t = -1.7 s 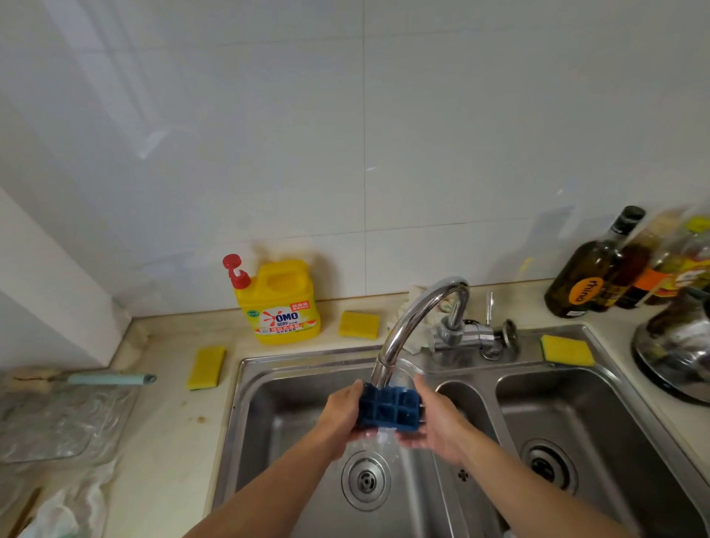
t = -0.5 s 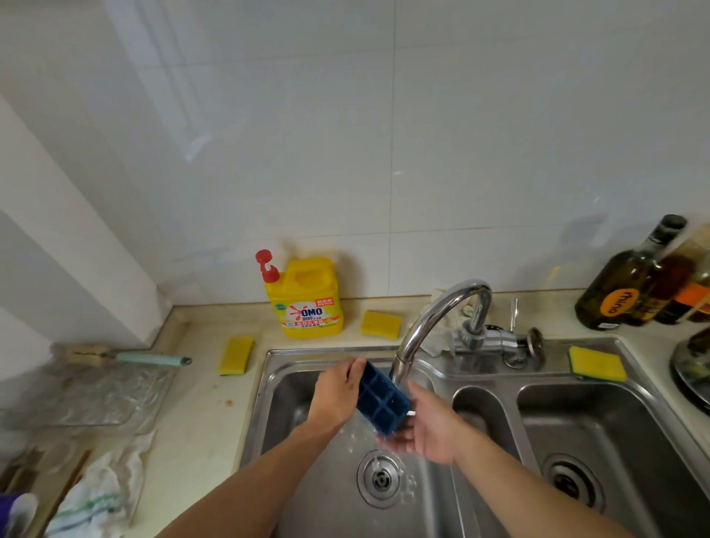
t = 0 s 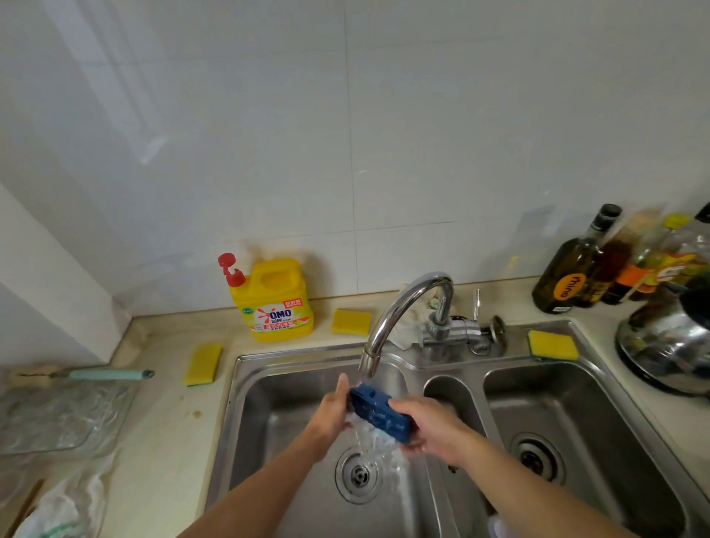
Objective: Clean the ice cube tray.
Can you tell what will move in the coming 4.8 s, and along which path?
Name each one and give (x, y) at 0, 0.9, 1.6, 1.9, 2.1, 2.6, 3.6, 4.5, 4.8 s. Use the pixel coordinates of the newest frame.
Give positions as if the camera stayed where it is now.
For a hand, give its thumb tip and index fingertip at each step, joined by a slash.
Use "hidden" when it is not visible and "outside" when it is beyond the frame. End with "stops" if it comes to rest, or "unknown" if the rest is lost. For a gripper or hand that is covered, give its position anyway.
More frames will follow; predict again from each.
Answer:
blue ice cube tray: (382, 413) (536, 404) (636, 476) (647, 466) (647, 458) (652, 439) outside outside outside
left hand: (345, 375)/(371, 391) (448, 419)/(455, 431) (554, 450)/(560, 456) (565, 451)/(570, 447) (570, 456)/(574, 446) (602, 431)/(604, 416) outside outside outside
right hand: (388, 405)/(386, 412) (545, 425)/(558, 392) (654, 486)/(643, 450) (665, 477)/(656, 449) (666, 472)/(658, 445) (679, 436)/(660, 441) outside outside outside

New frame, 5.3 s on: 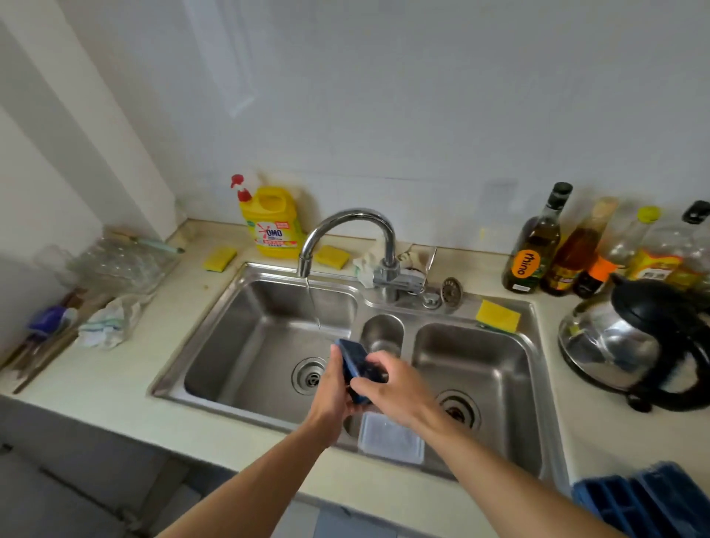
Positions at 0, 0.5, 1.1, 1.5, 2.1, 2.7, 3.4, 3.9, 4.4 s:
blue ice cube tray: (357, 371) (326, 336) (306, 315) (316, 312) (321, 305) (324, 304) (313, 304) (314, 298) (318, 294)
translucent ice tray lid: (356, 364) (327, 332) (313, 301) (334, 302) (383, 372) (387, 438) (380, 430) (380, 430) hidden
left hand: (337, 345)/(366, 358) (312, 308)/(333, 325) (305, 282)/(314, 305) (321, 289)/(319, 308) (312, 296)/(321, 300) (314, 291)/(322, 296) (313, 287)/(320, 294) (301, 298)/(312, 296) (305, 299)/(313, 296)
right hand: (351, 383)/(356, 363) (316, 337)/(322, 326) (305, 297)/(313, 299) (323, 295)/(343, 299) (383, 395)/(393, 367) (415, 451)/(399, 403) (313, 315)/(335, 307) (320, 294)/(318, 301) (323, 299)/(327, 289)

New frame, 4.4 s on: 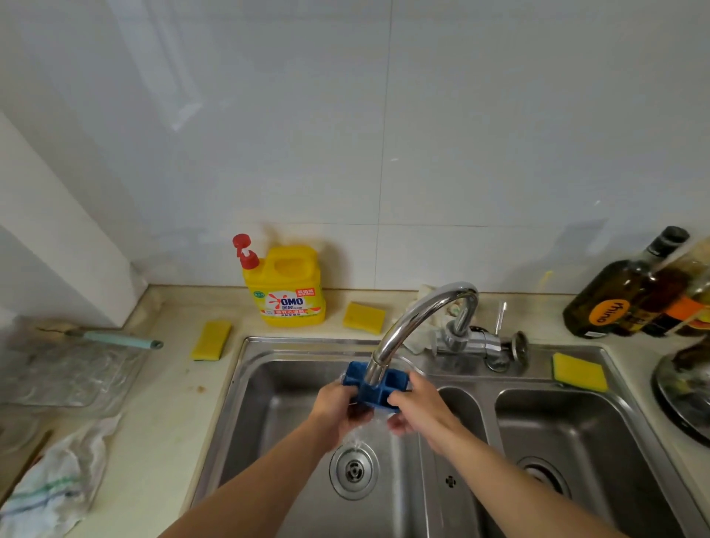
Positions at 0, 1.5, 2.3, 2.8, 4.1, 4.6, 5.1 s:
blue ice cube tray: (376, 386) (357, 385) (369, 386) (355, 383) (361, 386) (368, 390) (371, 399)
left hand: (360, 396)/(367, 387) (350, 392)/(358, 377) (361, 399)/(370, 389) (339, 391)/(352, 375) (337, 393)/(348, 371) (343, 403)/(353, 388) (348, 394)/(366, 394)
right hand: (392, 399)/(391, 380) (381, 408)/(374, 403) (387, 400)/(380, 411) (366, 393)/(376, 390) (382, 400)/(378, 402) (387, 405)/(383, 412) (388, 371)/(383, 391)

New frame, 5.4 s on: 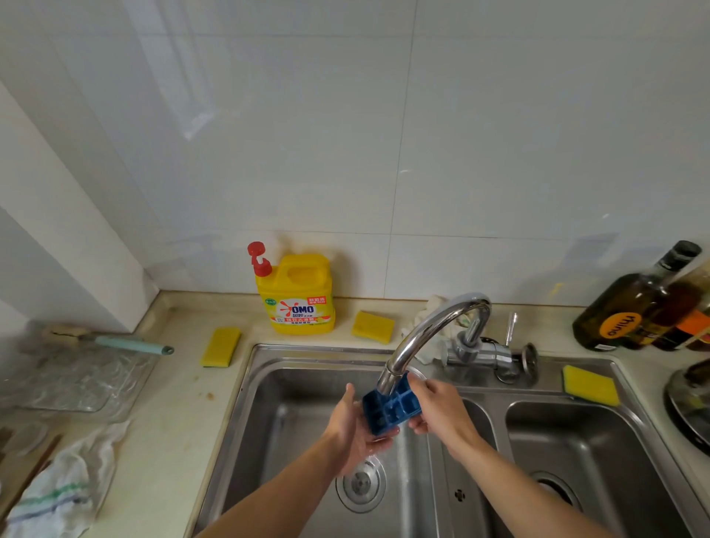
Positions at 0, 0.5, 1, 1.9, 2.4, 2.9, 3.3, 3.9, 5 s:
blue ice cube tray: (392, 406) (401, 401) (374, 397) (380, 382) (391, 401) (410, 382) (370, 397) (396, 407) (486, 420)
left hand: (351, 386)/(386, 403) (357, 386)/(392, 406) (346, 361)/(354, 378) (351, 350)/(359, 366) (357, 375)/(372, 387) (377, 372)/(394, 390) (337, 366)/(352, 380) (361, 389)/(381, 405) (390, 454)/(397, 466)
right hand: (409, 375)/(405, 399) (416, 369)/(414, 392) (397, 391)/(381, 411) (406, 376)/(393, 390) (419, 383)/(406, 402) (434, 357)/(425, 367) (398, 383)/(388, 407) (422, 381)/(415, 405) (485, 443)/(504, 413)

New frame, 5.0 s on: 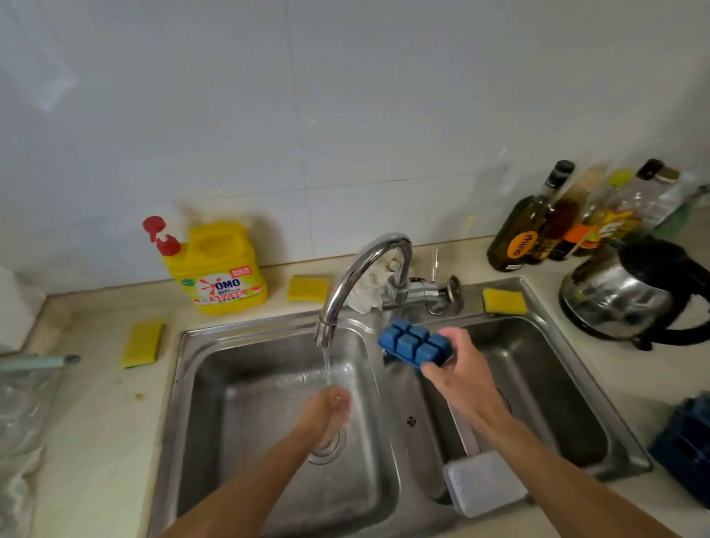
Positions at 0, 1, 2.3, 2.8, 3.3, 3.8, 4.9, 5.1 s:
blue ice cube tray: (415, 345) (550, 401) (654, 402) (695, 464) (686, 462) stops
blue ice cube tray: hidden outside outside outside outside (657, 396) (387, 395) (360, 378)
translucent ice tray lid: hidden outside outside outside (699, 416) (633, 385) (371, 386) (348, 371)
left hand: (341, 402)/(349, 410) (467, 428)/(464, 419) (617, 384)/(628, 381) (690, 423)/(675, 424) (682, 421)/(667, 428) (620, 383)/(630, 392) (350, 363)/(378, 374) (327, 345)/(354, 364)
right hand: (420, 367)/(433, 337) (574, 423)/(573, 382) outside/(691, 412) outside outside outside/(670, 371) (401, 419)/(386, 393) (359, 397)/(355, 375)

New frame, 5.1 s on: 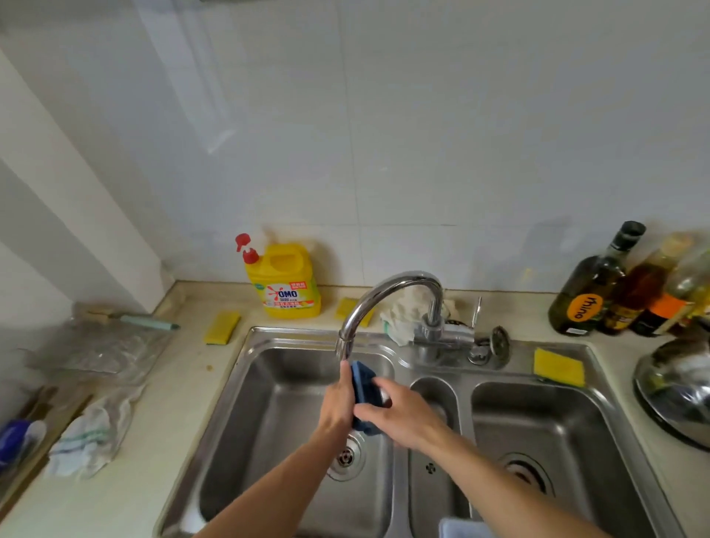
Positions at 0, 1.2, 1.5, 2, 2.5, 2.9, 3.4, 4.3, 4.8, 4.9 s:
blue ice cube tray: (367, 398) (347, 381) (350, 381) (361, 394) (346, 409) (342, 386) (361, 374) (348, 375) (338, 369) (341, 366)
translucent ice tray lid: (366, 393) (428, 415) (453, 482) outside outside outside outside hidden hidden hidden
left hand: (347, 361)/(370, 386) (356, 355)/(353, 374) (342, 363)/(355, 375) (345, 360)/(358, 374) (328, 375)/(346, 388) (332, 361)/(359, 369) (343, 368)/(356, 373) (336, 377)/(341, 377) (335, 389)/(345, 384) (341, 388)/(350, 384)
right hand: (353, 409)/(360, 392) (412, 435)/(421, 408) (464, 519)/(460, 471) outside/(479, 505) (435, 496)/(435, 438) (357, 410)/(369, 406) (382, 385)/(381, 382) (375, 378)/(371, 380) (361, 358)/(358, 359) (363, 355)/(360, 356)

